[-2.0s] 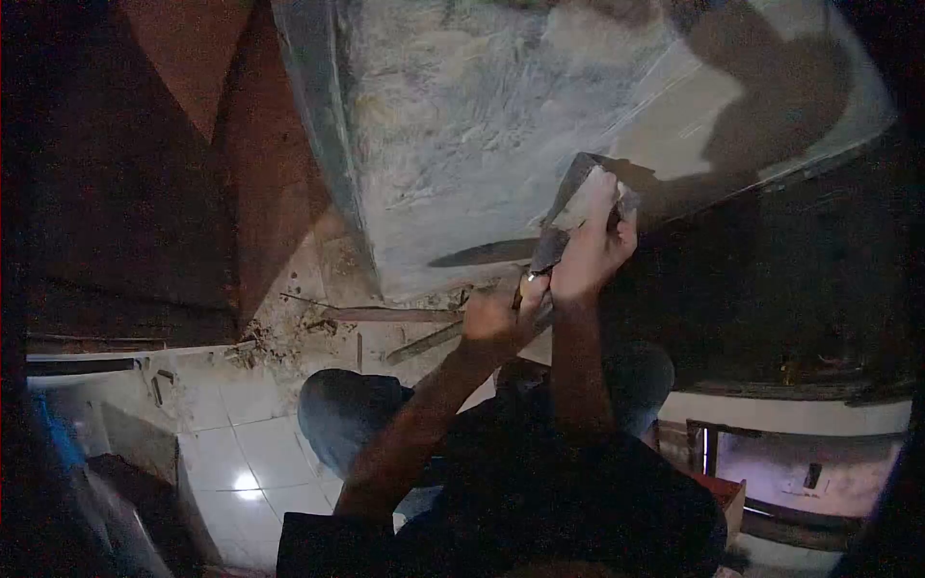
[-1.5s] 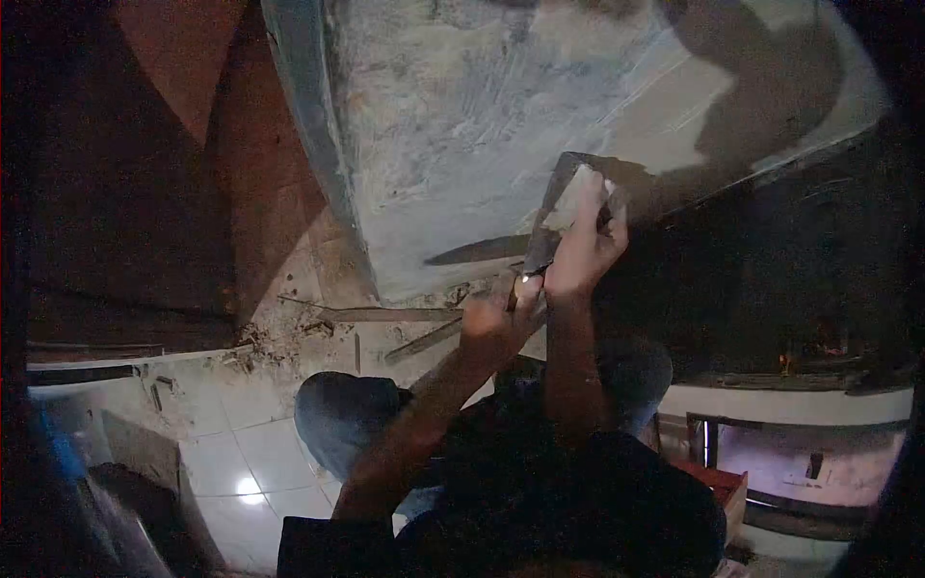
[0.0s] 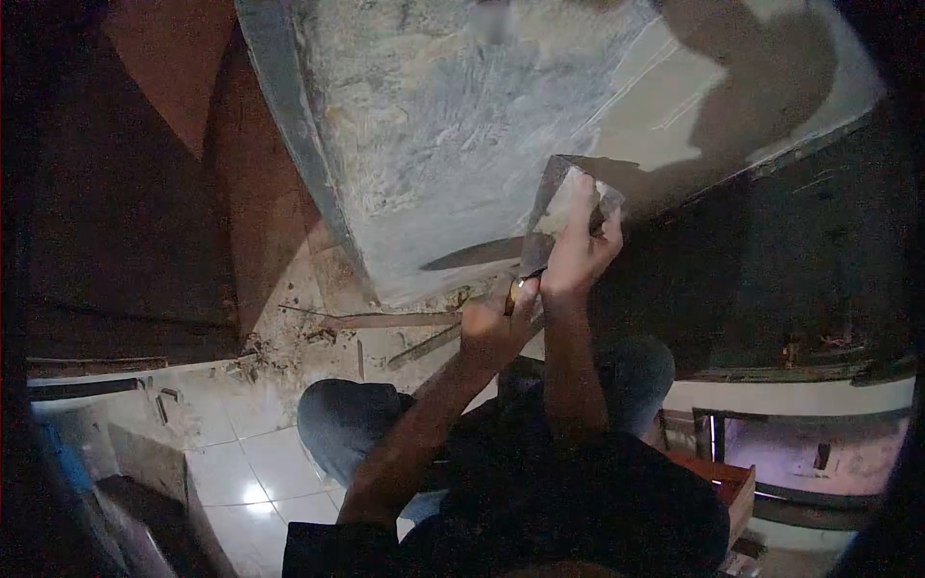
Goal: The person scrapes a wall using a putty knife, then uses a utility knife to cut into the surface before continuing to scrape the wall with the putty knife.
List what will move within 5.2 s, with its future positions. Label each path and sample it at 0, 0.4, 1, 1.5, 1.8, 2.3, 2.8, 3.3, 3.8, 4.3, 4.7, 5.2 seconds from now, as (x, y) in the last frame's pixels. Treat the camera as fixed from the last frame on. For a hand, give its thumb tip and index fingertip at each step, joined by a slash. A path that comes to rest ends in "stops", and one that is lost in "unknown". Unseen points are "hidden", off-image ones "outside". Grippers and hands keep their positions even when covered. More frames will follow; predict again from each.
left hand: (533, 292)/(513, 287) (537, 290)/(517, 287) (534, 291)/(514, 277) (533, 286)/(521, 281) (536, 303)/(527, 283) (538, 289)/(518, 275) (541, 296)/(523, 276) (541, 297)/(524, 280) (539, 300)/(527, 270) (541, 298)/(521, 282) (538, 291)/(520, 282) (539, 296)/(529, 276)

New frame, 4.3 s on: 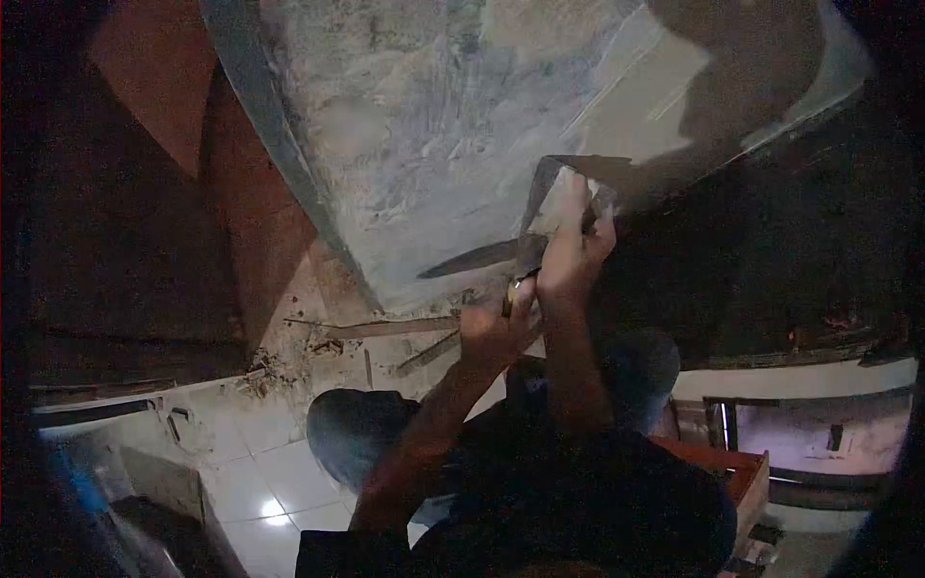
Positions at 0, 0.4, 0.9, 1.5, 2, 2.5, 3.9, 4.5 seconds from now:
left hand: (540, 300)/(520, 285) (536, 294)/(518, 286) (538, 299)/(527, 279) (530, 293)/(508, 280) (526, 297)/(511, 277) (534, 295)/(512, 280) (529, 279)/(508, 270) (532, 286)/(503, 267)

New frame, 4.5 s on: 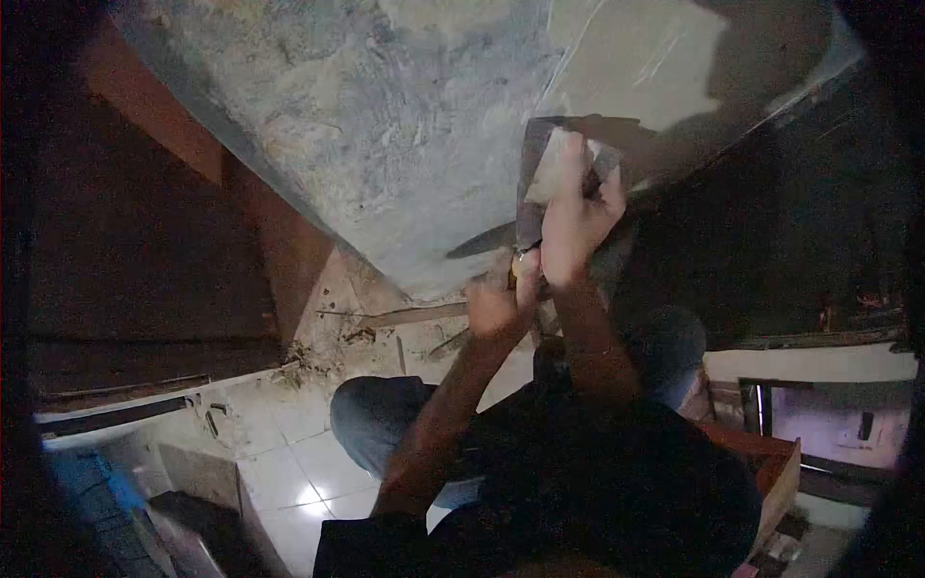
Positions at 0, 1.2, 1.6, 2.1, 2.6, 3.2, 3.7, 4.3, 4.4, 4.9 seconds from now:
left hand: (533, 263)/(505, 245) (529, 259)/(512, 243) (526, 258)/(511, 249) (540, 266)/(520, 276) (537, 256)/(522, 255) (538, 260)/(523, 259) (534, 263)/(520, 268) (538, 267)/(523, 272) (536, 271)/(524, 272) (544, 252)/(526, 241)
right hand: (583, 150)/(576, 141) (577, 145)/(570, 140) (583, 145)/(574, 139) (591, 143)/(578, 137) (592, 137)/(581, 132) (570, 149)/(574, 138) (563, 151)/(564, 144) (565, 156)/(565, 152) (562, 157)/(565, 153) (550, 130)/(562, 127)

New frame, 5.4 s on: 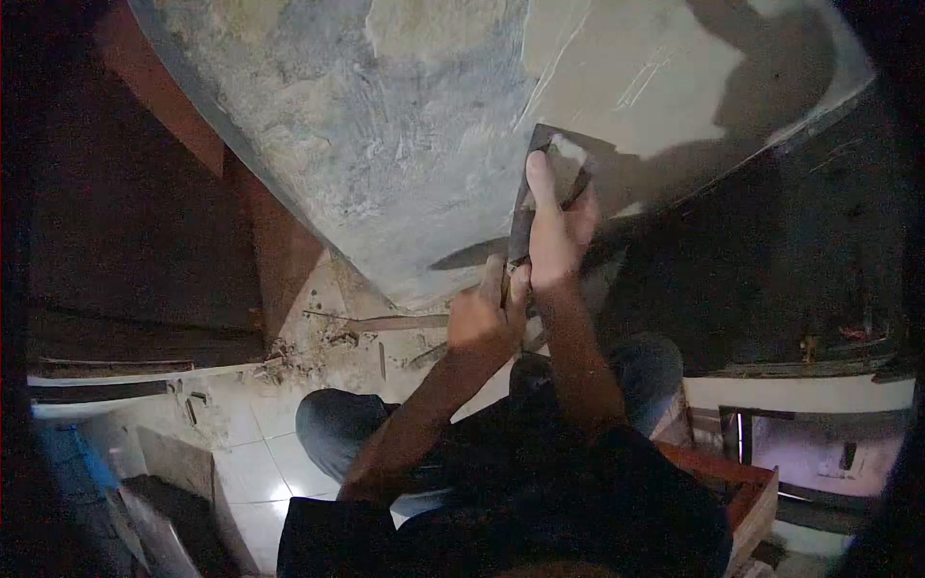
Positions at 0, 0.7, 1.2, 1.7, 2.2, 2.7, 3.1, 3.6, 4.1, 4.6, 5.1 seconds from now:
wide metal putty knife with yellow handle: (532, 214) (530, 216) (532, 200) (522, 222) (519, 221) (511, 220) (523, 217) (528, 224) (522, 226) (520, 221) (524, 214)
left hand: (528, 278)/(497, 262) (523, 279)/(496, 257) (519, 265)/(498, 255) (518, 286)/(500, 262) (506, 276)/(482, 253) (506, 278)/(488, 263) (508, 277)/(498, 272) (521, 280)/(513, 281) (520, 286)/(500, 269) (516, 281)/(503, 276) (515, 275)/(506, 271)
right hand: (530, 162)/(552, 151) (535, 161)/(549, 157) (552, 147)/(555, 148) (522, 173)/(551, 165) (521, 169)/(550, 159) (513, 167)/(544, 165) (520, 163)/(540, 157) (538, 171)/(556, 163) (530, 177)/(552, 169) (534, 173)/(550, 167) (535, 169)/(553, 164)

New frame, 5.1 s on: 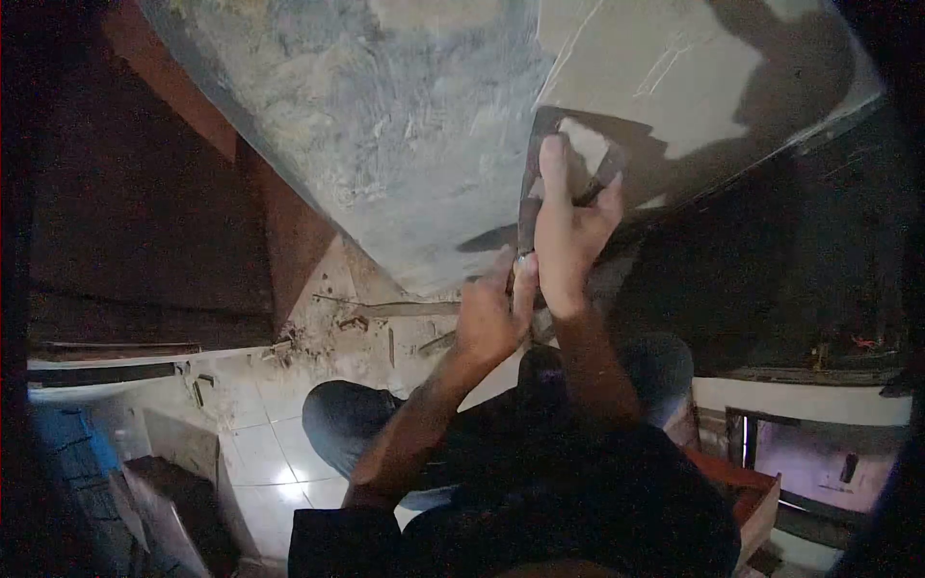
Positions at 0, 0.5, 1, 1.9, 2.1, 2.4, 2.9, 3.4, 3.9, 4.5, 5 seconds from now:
wide metal putty knife with yellow handle: (541, 199) (540, 202) (540, 193) (537, 204) (536, 204) (533, 206) (541, 201) (557, 214) (590, 199) (664, 238) (624, 314)
left hand: (529, 263)/(520, 259) (523, 265)/(513, 261) (523, 261)/(511, 256) (525, 261)/(513, 249) (522, 268)/(510, 259) (517, 264)/(516, 265) (521, 264)/(509, 261) (545, 278)/(540, 287) (533, 271)/(551, 302) (455, 250)/(424, 241) (375, 206)/(287, 146)
right hand: (554, 153)/(572, 148) (555, 144)/(571, 141) (547, 140)/(573, 136) (559, 149)/(572, 138) (554, 151)/(572, 144) (544, 149)/(566, 142) (566, 148)/(568, 146) (565, 164)/(585, 141) (541, 282)/(562, 243) (673, 297)/(680, 308) (688, 338)/(686, 302)

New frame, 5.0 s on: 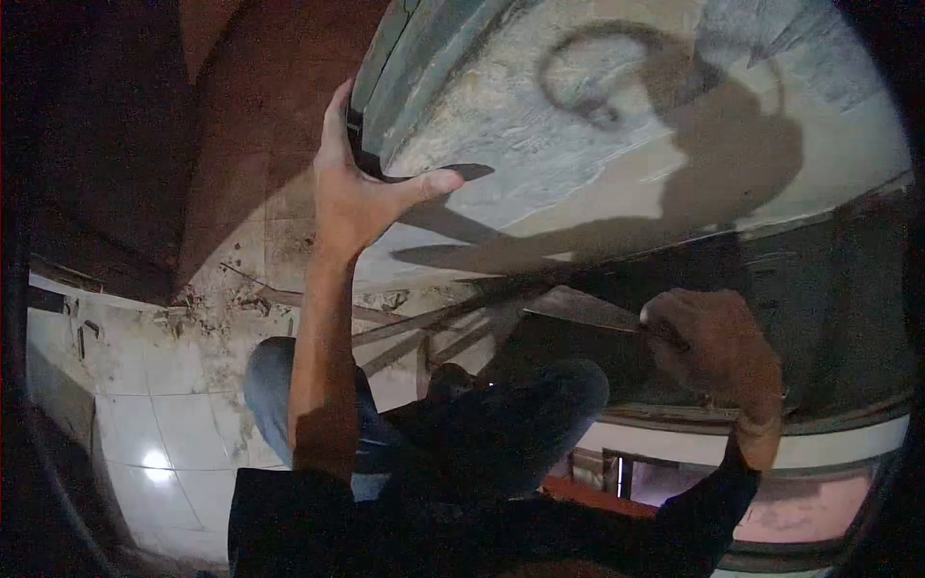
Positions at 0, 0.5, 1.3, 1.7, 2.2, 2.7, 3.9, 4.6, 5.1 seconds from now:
wide metal putty knife with yellow handle: (614, 316) (617, 278) (619, 248) (697, 210) (700, 203) (687, 196) (683, 196) (677, 198) (671, 196)
left hand: (457, 182)/(367, 87) (451, 172)/(363, 90) (458, 165)/(368, 86) (463, 168)/(369, 88) (459, 166)/(369, 92) (455, 167)/(361, 92) (451, 164)/(359, 91) stops
right hand: (657, 336)/(660, 312) (677, 290)/(685, 269) (761, 224)/(756, 204) (857, 280)/(832, 290) (856, 277)/(827, 302) (842, 264)/(803, 291) (826, 327)/(778, 342) (821, 319)/(771, 335) (815, 332)/(763, 330)

